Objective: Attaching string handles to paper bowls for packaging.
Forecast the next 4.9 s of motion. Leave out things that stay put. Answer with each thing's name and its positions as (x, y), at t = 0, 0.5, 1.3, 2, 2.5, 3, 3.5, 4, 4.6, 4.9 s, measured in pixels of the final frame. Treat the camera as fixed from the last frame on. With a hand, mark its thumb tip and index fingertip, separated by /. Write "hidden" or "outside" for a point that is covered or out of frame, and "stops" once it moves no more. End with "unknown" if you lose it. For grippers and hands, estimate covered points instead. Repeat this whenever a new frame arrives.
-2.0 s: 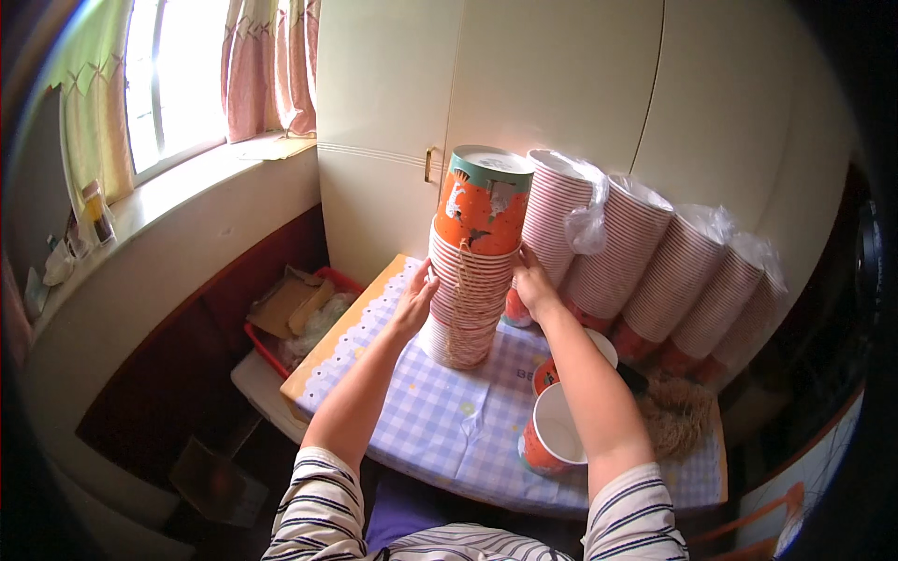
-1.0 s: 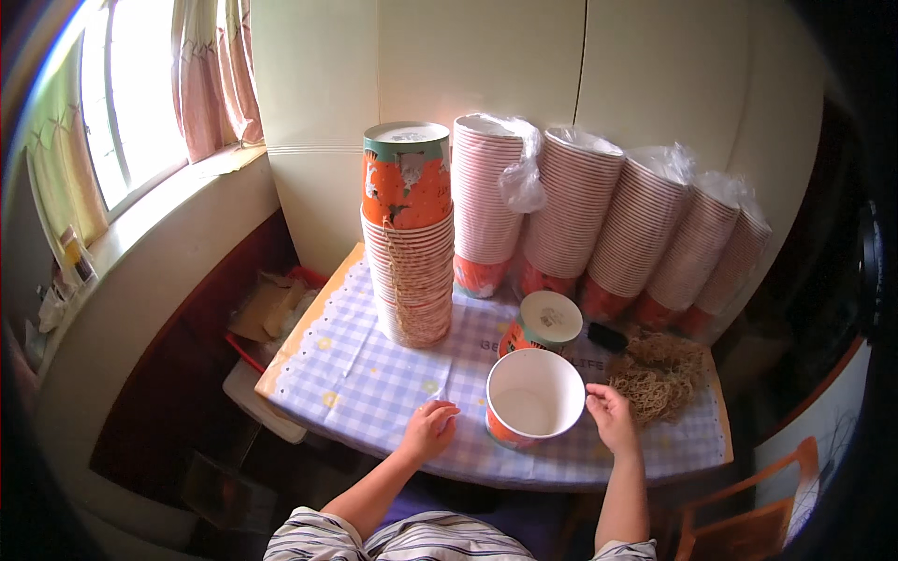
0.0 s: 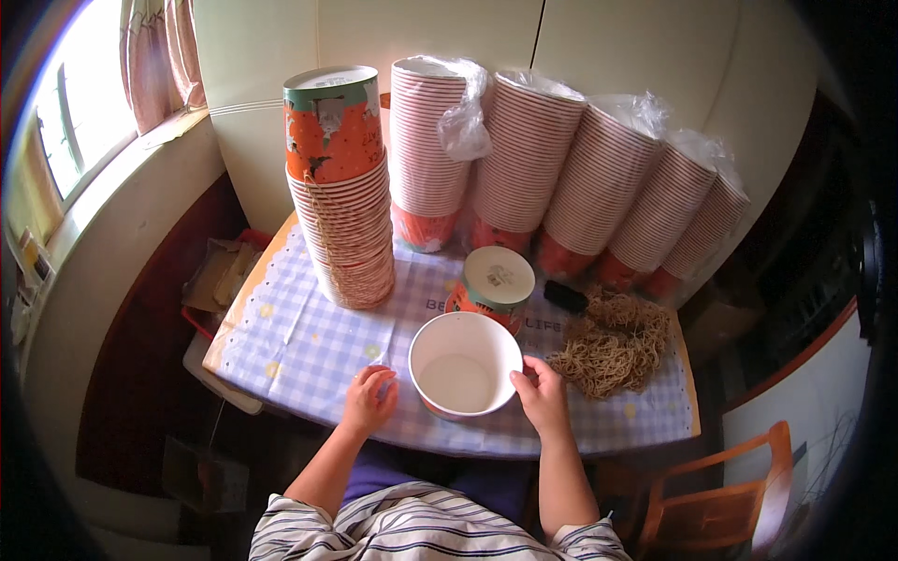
short piece of tan twine: hidden hidden hidden (608, 343) (640, 297) (649, 280) (567, 418) (550, 432) (495, 459) (491, 466)
left hand: (393, 386)/(392, 375) (395, 383)/(394, 374) (393, 385)/(394, 378) (395, 387)/(395, 381) (394, 386)/(395, 381) (389, 386)/(391, 380) (499, 464)/(512, 454) (498, 472)/(509, 462) (492, 467)/(493, 471) (484, 471)/(485, 474)
right hand: (513, 372)/(517, 359) (501, 326)/(497, 317) (569, 350)/(579, 352) (604, 332)/(602, 335) (668, 277)/(658, 279) (684, 277)/(675, 273) (581, 403)/(574, 402) (562, 417)/(555, 416) (535, 449)/(539, 434) (491, 480)/(483, 451)

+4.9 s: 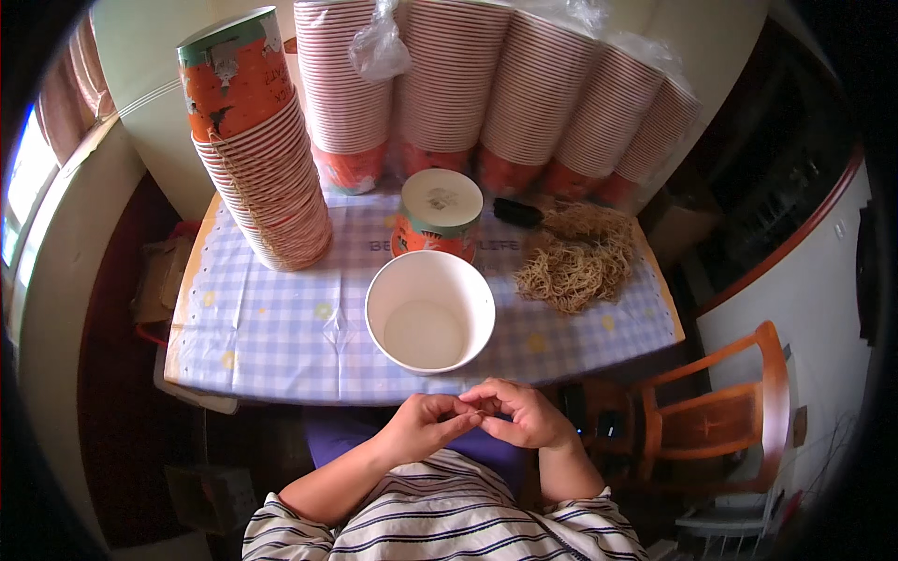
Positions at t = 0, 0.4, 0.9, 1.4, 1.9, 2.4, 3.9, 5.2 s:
short piece of tan twine: (480, 410) (466, 406) (456, 406) (449, 417) (448, 421) (443, 426) (448, 484) (438, 470)
left hand: (474, 417)/(476, 420) (460, 411)/(467, 409) (450, 411)/(453, 409) (444, 425)/(442, 417) (443, 429)/(442, 419) (434, 437)/(436, 429) (436, 497)/(435, 493) (427, 479)/(424, 475)
right hand: (484, 426)/(466, 395) (476, 409)/(475, 402) (462, 409)/(465, 403) (455, 419)/(457, 411) (456, 422)/(455, 415) (451, 429)/(449, 422) (451, 498)/(449, 494) (438, 477)/(435, 471)

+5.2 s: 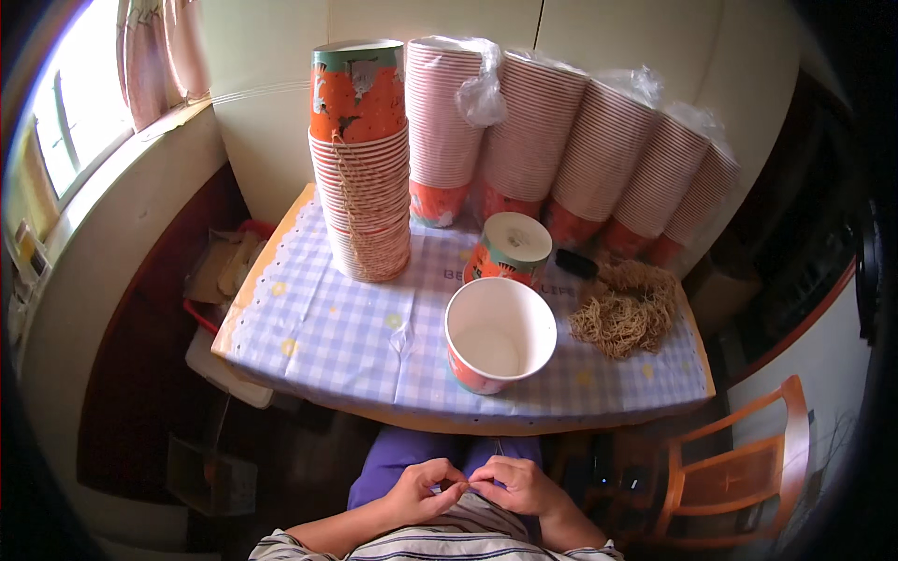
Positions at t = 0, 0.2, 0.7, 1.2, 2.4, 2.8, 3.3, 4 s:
short piece of tan twine: (477, 480) (479, 461) (493, 418) (479, 388) (510, 369) stops
left hand: (464, 488)/(461, 485) (473, 468)/(472, 462) (484, 430)/(489, 422) (468, 399)/(472, 389) (429, 347)/(434, 332) stops
right hand: (476, 486)/(475, 479) (485, 461)/(487, 455) (499, 423)/(503, 415) (488, 390)/(490, 381) (456, 334)/(457, 337) (456, 335)/(454, 337) (455, 336)/(453, 338) (448, 336)/(446, 340)

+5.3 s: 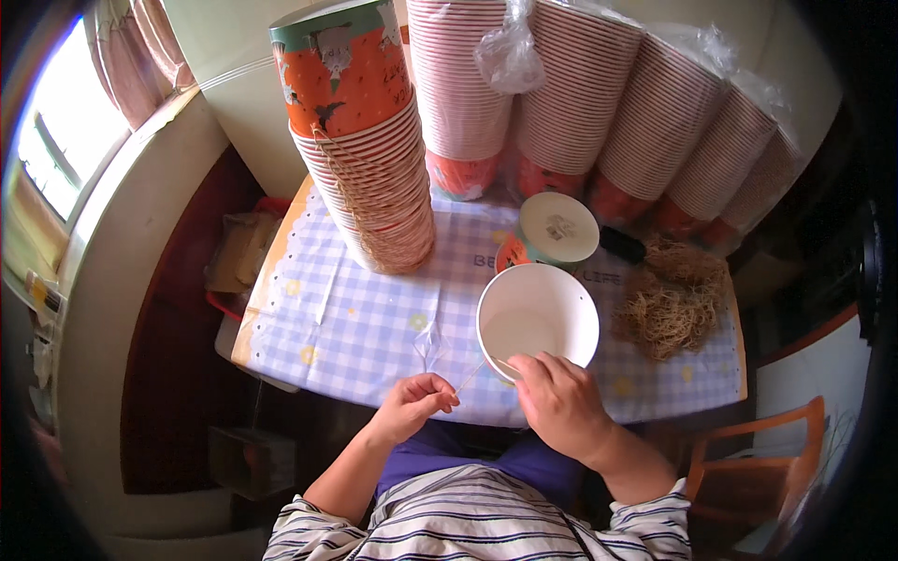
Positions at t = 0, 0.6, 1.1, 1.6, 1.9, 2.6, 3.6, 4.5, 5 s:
short piece of tan twine: (498, 365) (493, 382) (494, 382) (493, 395) (489, 393) (493, 390) (498, 392) (489, 410) (492, 405)
left hand: (447, 393)/(452, 397) (466, 418)/(470, 421) (479, 412)/(483, 410) (474, 424)/(476, 415) (475, 423)/(476, 418) (484, 411)/(490, 412) (478, 405)/(487, 401) (483, 402)/(494, 395) (477, 411)/(486, 374)
right hand: (522, 389)/(513, 362) (480, 405)/(473, 405) (484, 402)/(482, 401) (483, 408)/(485, 411) (487, 402)/(489, 406) (492, 402)/(490, 405) (499, 400)/(501, 404) (494, 416)/(485, 417) (493, 424)/(494, 423)

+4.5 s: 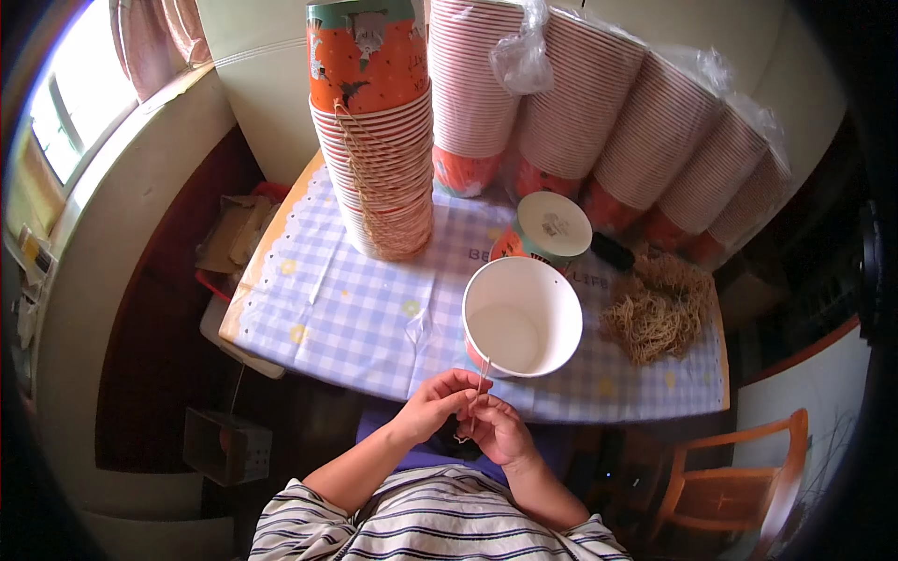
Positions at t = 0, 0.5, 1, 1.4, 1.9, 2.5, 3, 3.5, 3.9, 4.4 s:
short piece of tan twine: (476, 400) (479, 395) (473, 388) (469, 381) (472, 373) stops
left hand: (471, 392)/(481, 386) (464, 400)/(475, 364) (468, 404)/(476, 374) (466, 388)/(467, 375) (466, 386)/(464, 381) stops
right hand: (480, 407)/(472, 407) (480, 414)/(480, 414) (480, 415)/(480, 412) (478, 398)/(484, 394) (481, 381)/(484, 374) (477, 375)/(476, 371) stops

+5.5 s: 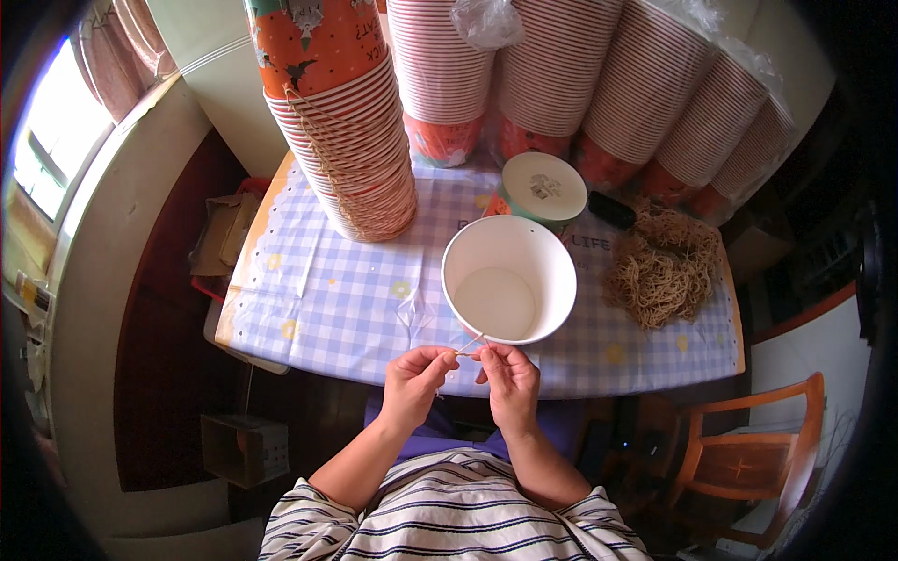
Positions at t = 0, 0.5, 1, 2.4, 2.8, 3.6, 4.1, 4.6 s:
left hand: (447, 354)/(453, 352) (449, 353)/(455, 354) (451, 356)/(457, 349) (459, 360)/(458, 357) (447, 360)/(452, 355) (451, 363)/(457, 355) (454, 367)/(458, 366) (445, 371)/(455, 371)

